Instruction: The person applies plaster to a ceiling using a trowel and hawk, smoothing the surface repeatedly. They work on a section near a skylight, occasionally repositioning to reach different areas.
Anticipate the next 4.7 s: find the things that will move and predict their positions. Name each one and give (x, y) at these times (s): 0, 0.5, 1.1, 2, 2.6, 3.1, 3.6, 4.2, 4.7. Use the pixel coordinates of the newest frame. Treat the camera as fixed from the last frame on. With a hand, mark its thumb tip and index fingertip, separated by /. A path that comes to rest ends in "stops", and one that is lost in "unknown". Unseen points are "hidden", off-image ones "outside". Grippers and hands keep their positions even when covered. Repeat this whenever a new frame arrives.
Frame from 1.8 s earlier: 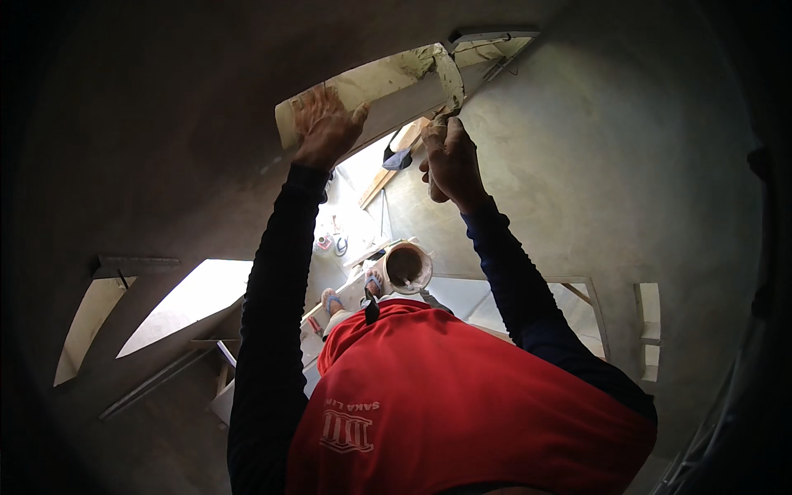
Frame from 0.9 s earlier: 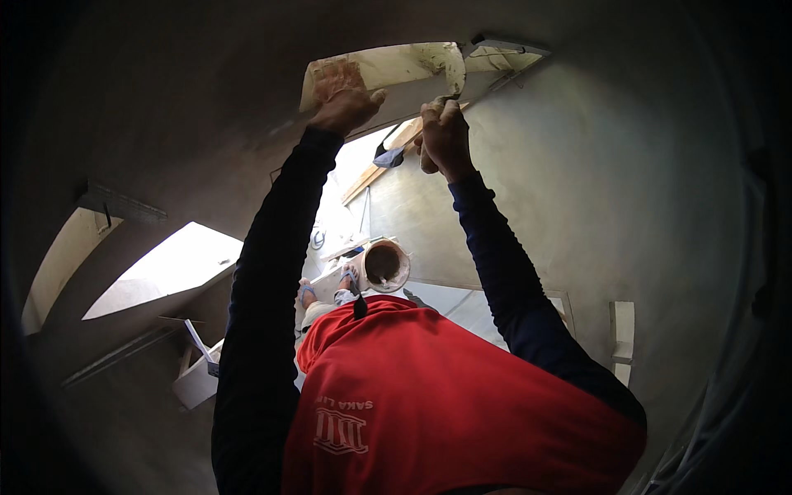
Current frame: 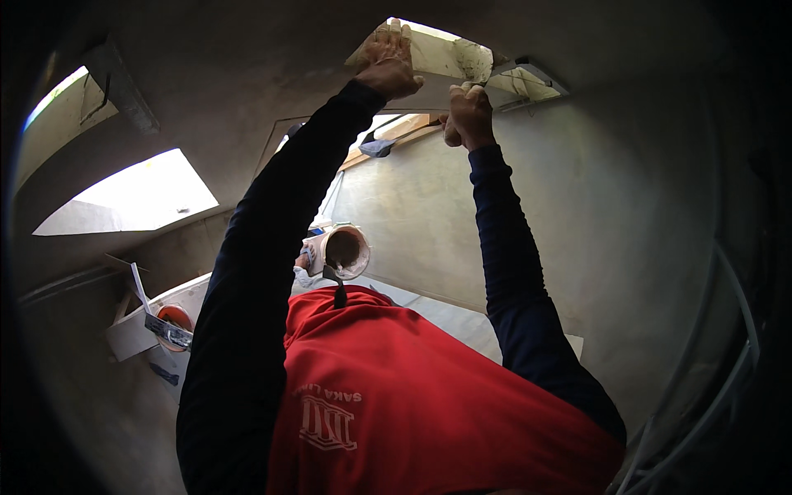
metal plastering trowel: (476, 68) (493, 79) (476, 71) (480, 75) (497, 83) (474, 75) (495, 79) (468, 70) (482, 77)
right hand: (451, 87)/(454, 97) (476, 97)/(474, 108) (457, 88)/(455, 97) (457, 97)/(458, 107) (480, 104)/(477, 116) (448, 112)/(452, 104) (470, 111)/(476, 112) (448, 94)/(461, 102) (459, 99)/(469, 95)

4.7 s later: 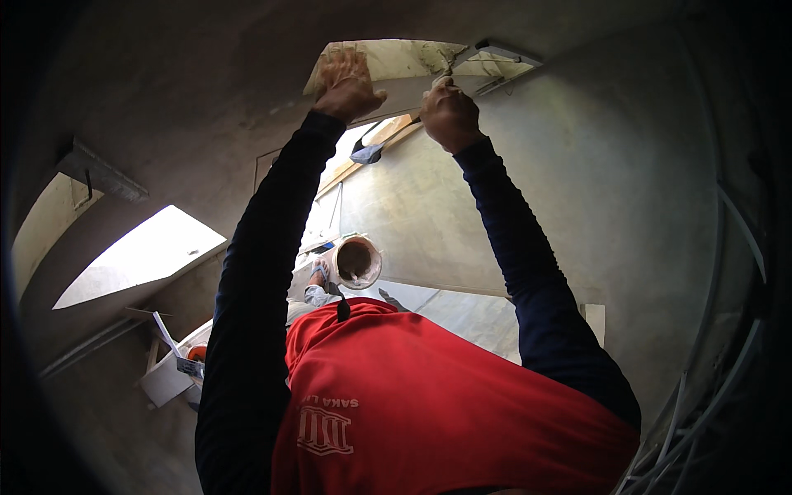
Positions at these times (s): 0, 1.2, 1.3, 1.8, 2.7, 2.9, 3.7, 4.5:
metal plastering trowel: (447, 69) (464, 114) (465, 114) (435, 87) (432, 79) (428, 80) (456, 93) (477, 79)
left hand: (385, 95)/(357, 49) (378, 98)/(351, 50) (377, 99)/(350, 50) (361, 102)/(338, 49) (350, 102)/(335, 46) (346, 102)/(336, 45) stops
right hand: (428, 97)/(437, 90) (450, 145)/(456, 151) (449, 143)/(455, 150) (423, 115)/(422, 124) (428, 107)/(428, 114) (424, 108)/(424, 114) (462, 119)/(451, 131) (482, 88)/(476, 99)

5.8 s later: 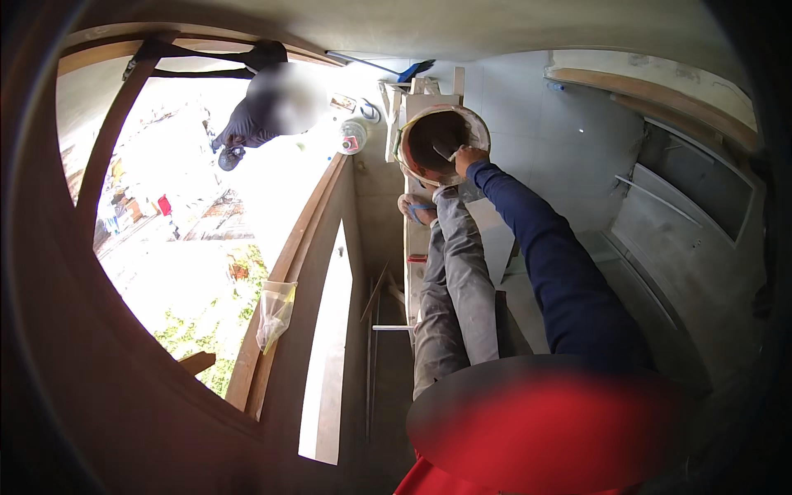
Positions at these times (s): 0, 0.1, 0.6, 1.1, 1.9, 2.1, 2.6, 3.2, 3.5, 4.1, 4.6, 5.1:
metal plastering trowel: (443, 152) (440, 146) (445, 153) (447, 141) (432, 186) (248, 341) hidden hidden hidden hidden hidden hidden
right hand: (460, 157)/(463, 154) (455, 152)/(457, 147) (449, 156)/(452, 153) (454, 147)/(457, 140) (494, 213)/(477, 198) (394, 335)/(331, 320) unknown

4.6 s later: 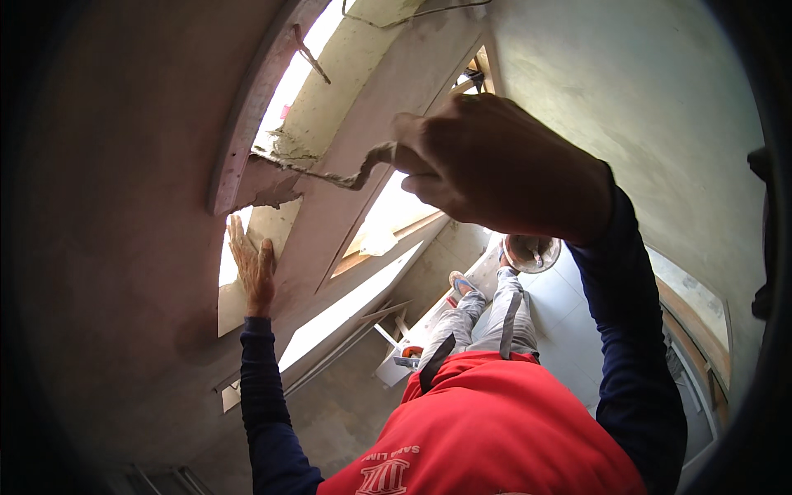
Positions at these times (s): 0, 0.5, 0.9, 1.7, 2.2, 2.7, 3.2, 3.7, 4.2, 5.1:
metal plastering trowel: (316, 173) (294, 168) (292, 151) (298, 161) (304, 155) (387, 210) (340, 177) (348, 159) (324, 160) (341, 167)
left hand: (267, 243)/(237, 218) (267, 241)/(238, 216) (268, 241)/(238, 217) (265, 243)/(238, 218) (269, 242)/(239, 218) (271, 239)/(239, 217) (273, 230)/(240, 209) (277, 221)/(245, 200) (280, 218)/(247, 197) (282, 214)/(254, 194)
right hand: (413, 178)/(419, 162) (372, 206)/(365, 182) (345, 145)/(354, 132) (363, 178)/(356, 161) (374, 156)/(368, 139) (434, 248)/(442, 237) (369, 220)/(375, 211) (361, 211)/(372, 207) (351, 216)/(364, 212) (357, 216)/(371, 212)

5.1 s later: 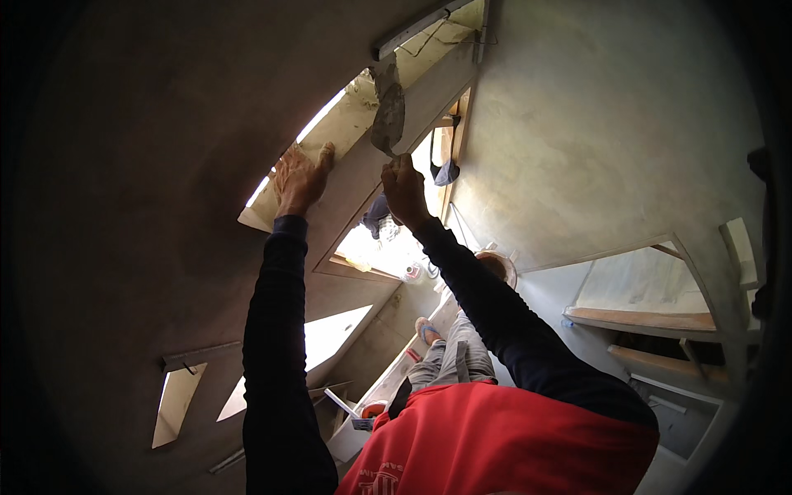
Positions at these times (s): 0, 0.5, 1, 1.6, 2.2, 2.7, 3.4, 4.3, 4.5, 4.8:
metal plastering trowel: (389, 125) (391, 115) (432, 210) (404, 133) (380, 110) (384, 109) (391, 111) (405, 139) (429, 148) (423, 123)
left hand: (331, 147)/(294, 139) (332, 147)/(289, 137) (381, 83)/(313, 81) (369, 118)/(314, 108) (312, 149)/(272, 142) (318, 150)/(276, 144) (322, 149)/(283, 144) (330, 146)/(306, 156) stops
right hand: (389, 170)/(399, 171) (388, 162)/(397, 161) (431, 243)/(435, 244) (407, 178)/(416, 177) (383, 156)/(391, 159) (385, 154)/(393, 160) (385, 149)/(390, 158) (415, 178)/(417, 186) (444, 184)/(446, 186) (442, 154)/(445, 154)

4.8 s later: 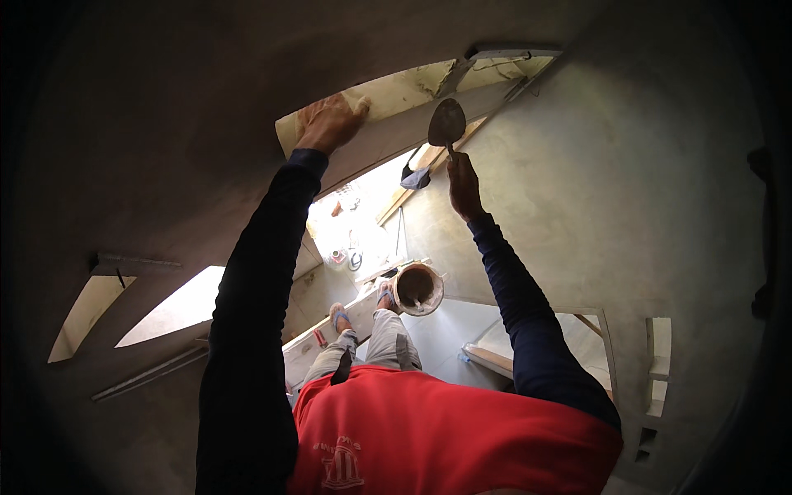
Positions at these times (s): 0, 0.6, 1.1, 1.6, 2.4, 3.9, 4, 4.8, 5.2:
metal plastering trowel: (447, 127) (439, 137) (445, 170) (474, 125) (454, 93) (442, 88) stops
left hand: (369, 100)/(338, 104) (366, 101)/(331, 95) (365, 101)/(338, 99) (373, 104)/(348, 108) (375, 103)/(352, 108) stops
right hand: (450, 162)/(450, 162) (445, 166)/(441, 164) (452, 200)/(454, 204) (477, 179)/(487, 171) (459, 144)/(468, 139) (445, 137)/(455, 144) (445, 137)/(454, 145) (440, 134)/(452, 143) (448, 138)/(458, 141)

